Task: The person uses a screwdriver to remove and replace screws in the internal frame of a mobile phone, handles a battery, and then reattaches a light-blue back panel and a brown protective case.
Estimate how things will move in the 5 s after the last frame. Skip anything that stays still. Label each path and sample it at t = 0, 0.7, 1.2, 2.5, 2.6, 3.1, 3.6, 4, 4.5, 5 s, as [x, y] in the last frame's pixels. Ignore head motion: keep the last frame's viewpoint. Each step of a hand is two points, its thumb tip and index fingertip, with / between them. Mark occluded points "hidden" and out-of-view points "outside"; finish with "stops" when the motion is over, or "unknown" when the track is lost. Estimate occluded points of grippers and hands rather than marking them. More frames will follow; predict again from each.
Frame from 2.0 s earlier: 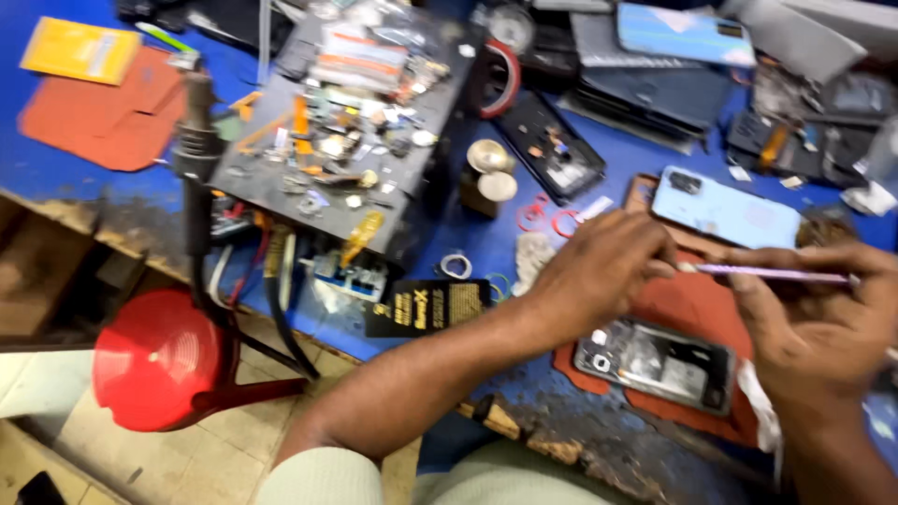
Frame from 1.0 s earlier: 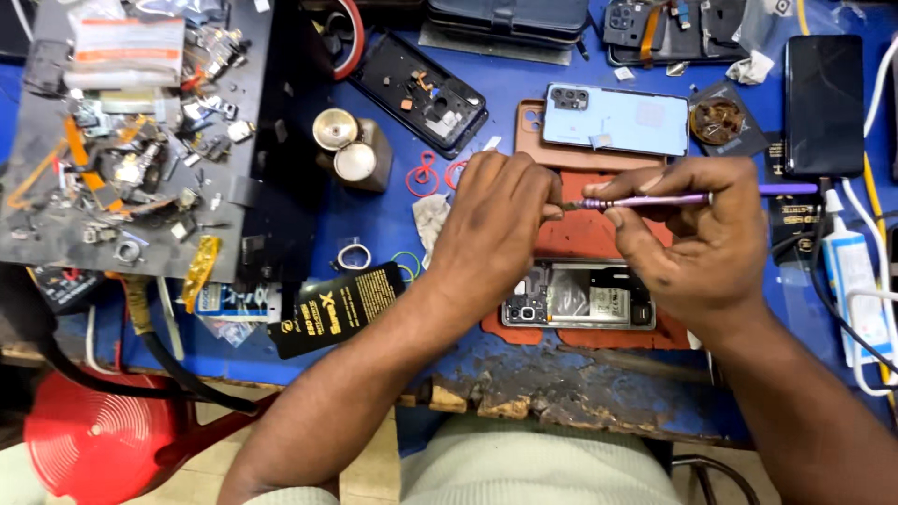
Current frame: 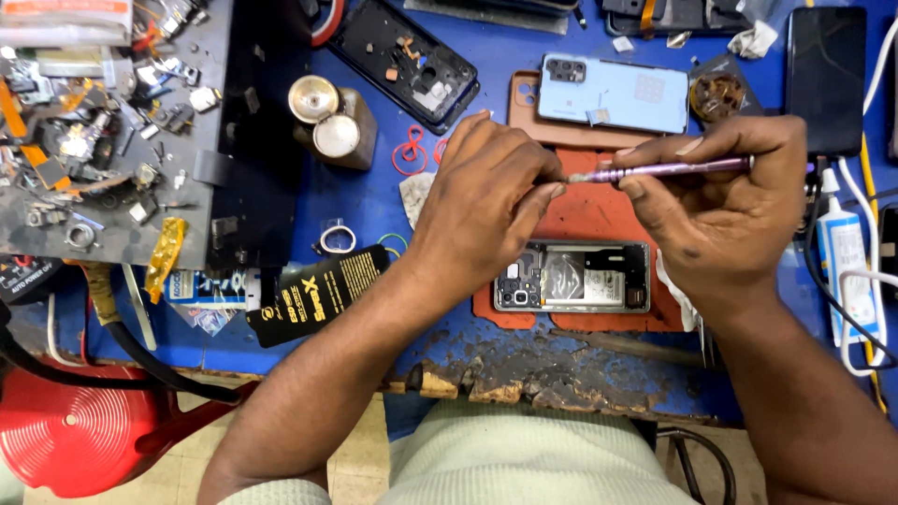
purple precision screwdriver: [665, 170] [659, 230] [582, 285] [559, 268] [557, 267] [674, 77] [661, 96] [659, 180] [664, 187] [662, 192]
left hand: [556, 191]/[546, 178] [489, 175]/[519, 131] [486, 166]/[511, 137] [501, 177]/[524, 149] [503, 174]/[527, 145] [506, 174]/[529, 145] [514, 172]/[528, 143] [568, 197]/[551, 172] [563, 198]/[549, 184] [564, 201]/[550, 187]
right hand: [634, 174]/[702, 143] [632, 231]/[692, 206] [558, 290]/[578, 279] [522, 296]/[541, 282] [547, 282]/[553, 259] [662, 83]/[697, 55] [657, 99]/[684, 89] [644, 176]/[706, 176] [650, 185]/[713, 187] [651, 186]/[714, 182]

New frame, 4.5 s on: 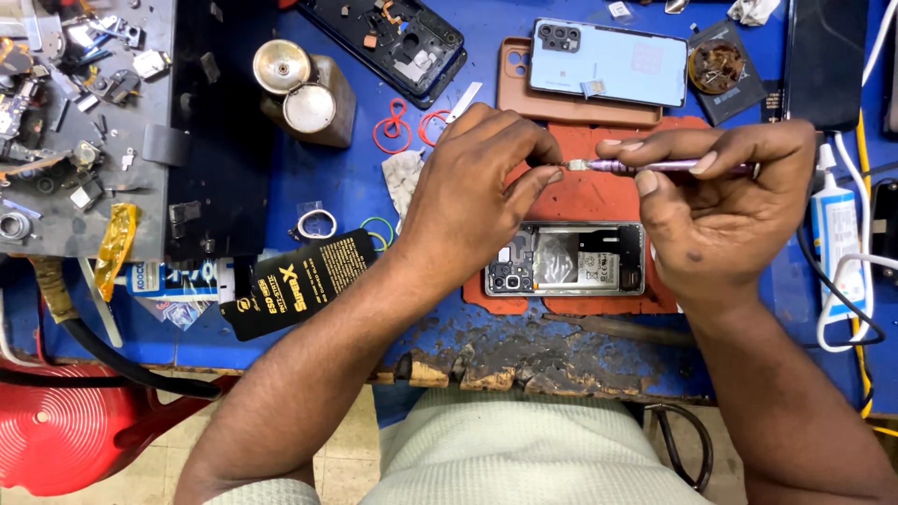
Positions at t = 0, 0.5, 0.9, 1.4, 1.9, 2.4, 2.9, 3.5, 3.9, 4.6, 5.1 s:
purple precision screwdriver: [662, 166] [660, 171] [661, 168] [731, 236] [692, 302] [693, 304] [652, 261] [676, 263] [668, 277] stops
left hand: [556, 178]/[542, 163] [556, 180]/[542, 166] [557, 182]/[540, 165] [539, 172]/[540, 161] [531, 169]/[547, 161] [520, 183]/[558, 161] [495, 98]/[508, 80] [521, 155]/[537, 145] [423, 101]/[446, 64] [554, 224]/[583, 211] [570, 240]/[576, 225]
right hand: [648, 163]/[714, 165] [649, 164]/[716, 160] [646, 165]/[712, 160] [724, 224]/[794, 225] [676, 301]/[722, 296] [675, 319]/[674, 289] [643, 266]/[670, 245] [650, 263]/[664, 259] [654, 283]/[671, 256] [647, 289]/[673, 267] [642, 291]/[666, 264]

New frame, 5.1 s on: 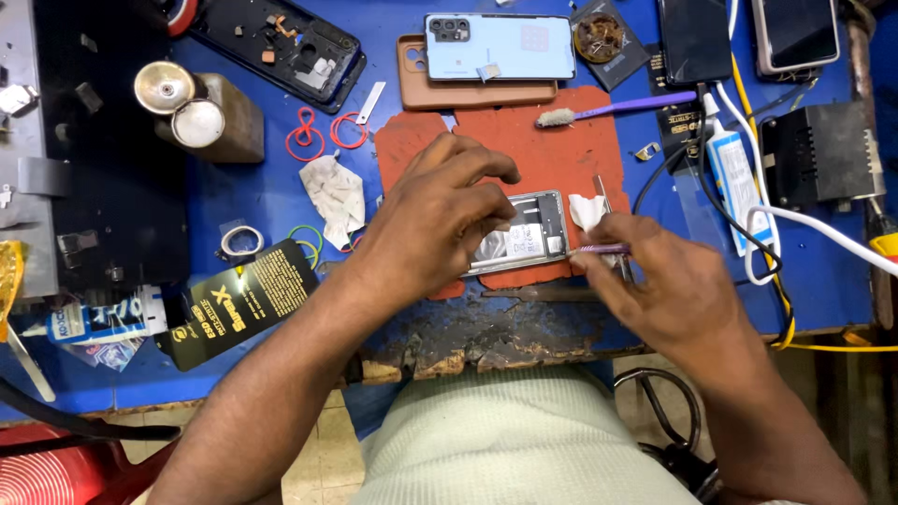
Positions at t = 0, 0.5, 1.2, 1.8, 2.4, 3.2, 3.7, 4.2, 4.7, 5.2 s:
purple precision screwdriver: [600, 250] [606, 247] [609, 246] [614, 233] [589, 240] [637, 205] [611, 197] [630, 185] [619, 212] [608, 228]
left hand: [501, 227]/[503, 211] [505, 243]/[507, 224] [521, 251]/[504, 222] [515, 243]/[494, 211] [510, 243]/[498, 216] [502, 262]/[503, 202] [503, 264]/[504, 201] [509, 258]/[511, 201] [521, 243]/[514, 223] [526, 239]/[510, 225]
right hand: [581, 264]/[596, 234] [584, 254]/[608, 221] [576, 249]/[631, 227] [587, 233]/[658, 218] [565, 238]/[612, 225] [614, 206]/[662, 185] [582, 199]/[626, 172] [599, 195]/[653, 161] [592, 219]/[652, 197] [585, 232]/[650, 214]

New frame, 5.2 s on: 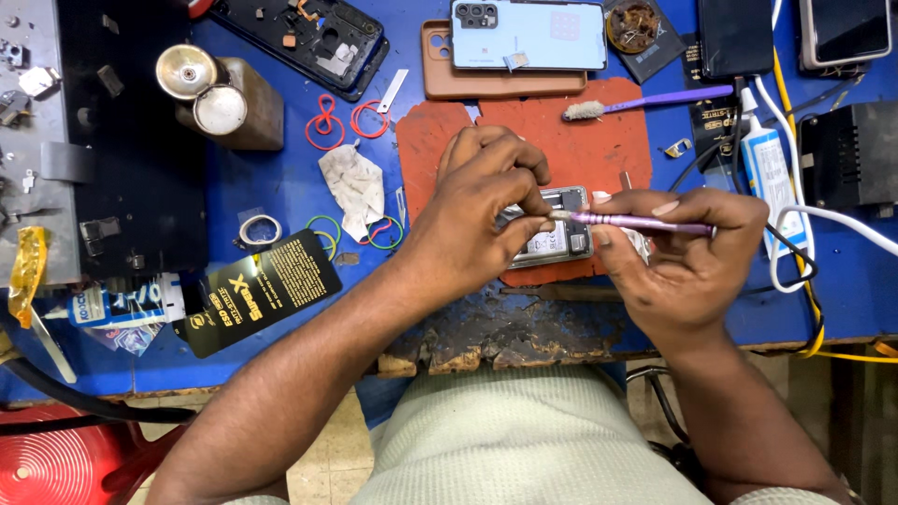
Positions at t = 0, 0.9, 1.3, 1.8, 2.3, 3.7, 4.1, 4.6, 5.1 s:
purple precision screwdriver: [631, 222] [627, 192] [618, 181] [605, 178] [613, 179] [616, 177] [616, 180] [629, 178] [620, 188]
left hand: [545, 230]/[529, 215] [525, 245]/[529, 193] stops
right hand: [607, 225]/[677, 208] [601, 196]/[643, 168] [588, 198]/[612, 159] [581, 192]/[598, 159] [594, 193]/[599, 163] [598, 194]/[610, 156] [596, 193]/[620, 158] [598, 190]/[627, 151] [584, 189]/[608, 161]

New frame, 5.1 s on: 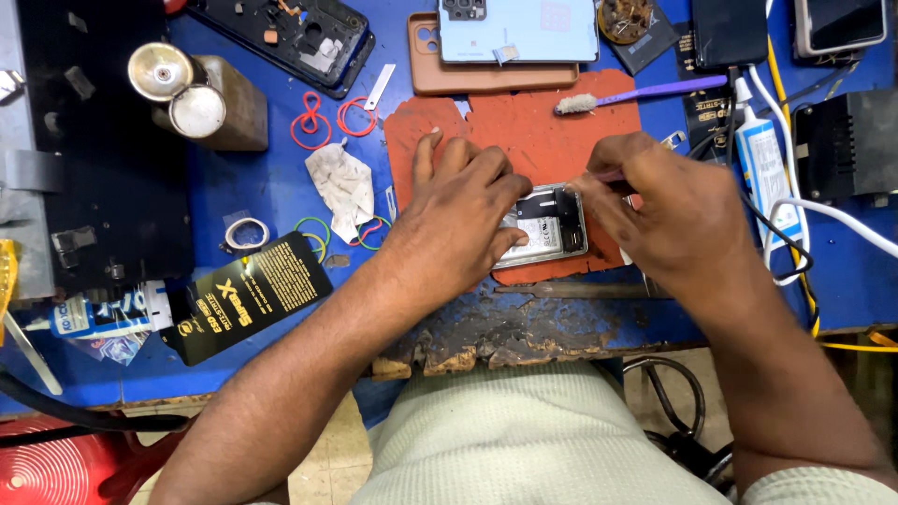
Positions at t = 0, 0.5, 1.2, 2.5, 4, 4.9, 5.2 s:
purple precision screwdriver: [612, 184] [601, 178] [604, 173] [603, 226] [514, 195] [498, 224] [503, 226]
left hand: [518, 243]/[524, 190] [515, 239]/[523, 188] [515, 245]/[523, 186] [438, 120]/[442, 106] [331, 56]/[351, 75] [336, 58]/[354, 74] [337, 60]/[354, 74]
right hand: [576, 185]/[599, 157] [574, 193]/[591, 162] [590, 179]/[601, 142] [584, 235]/[625, 202] [503, 211]/[532, 175] [481, 230]/[486, 210] [452, 252]/[438, 232]

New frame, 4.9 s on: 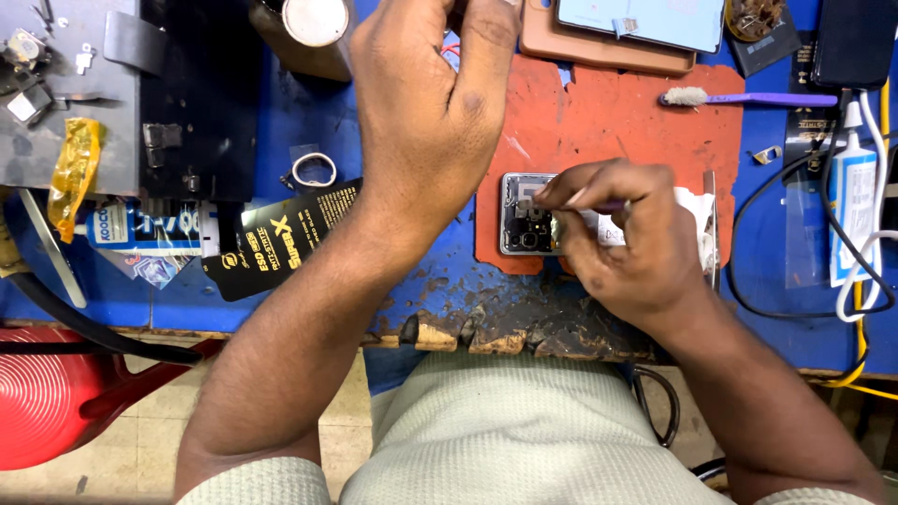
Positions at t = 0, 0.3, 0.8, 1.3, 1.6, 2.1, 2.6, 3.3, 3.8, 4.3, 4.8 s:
purple precision screwdriver: [589, 206] [595, 209] [605, 215] [616, 221] [727, 80] [637, 25] [635, 21] [617, 3] [743, 71] outside [849, 263]
opened phone with exposed frame: [578, 215] [578, 215] [578, 215] [578, 215] [578, 215] [578, 215] [578, 215] [578, 215] [589, 202] [636, 145] [627, 146]
small SIM card tray: [624, 27] [624, 27] [624, 27] [624, 27] [624, 27] [623, 30] [613, 42] hidden hidden [826, 128] [749, 155]
left hand: outside/[502, 5] outside/[502, 5] outside/[516, 6] outside [535, 1]/outside [533, 3]/outside [529, 8]/outside [593, 116]/[609, 74] [602, 261]/[641, 146] [654, 175]/[679, 69] [651, 179]/[677, 95]
right hand: [562, 210]/[586, 189] [536, 227]/[532, 202] [527, 213]/[534, 188] [516, 211]/[531, 186] [703, 70]/outside [638, 41]/[631, 21] [625, 39]/[635, 7] [601, 56]/[626, 20] outside [819, 133]/[864, 108] [723, 168]/[783, 158]

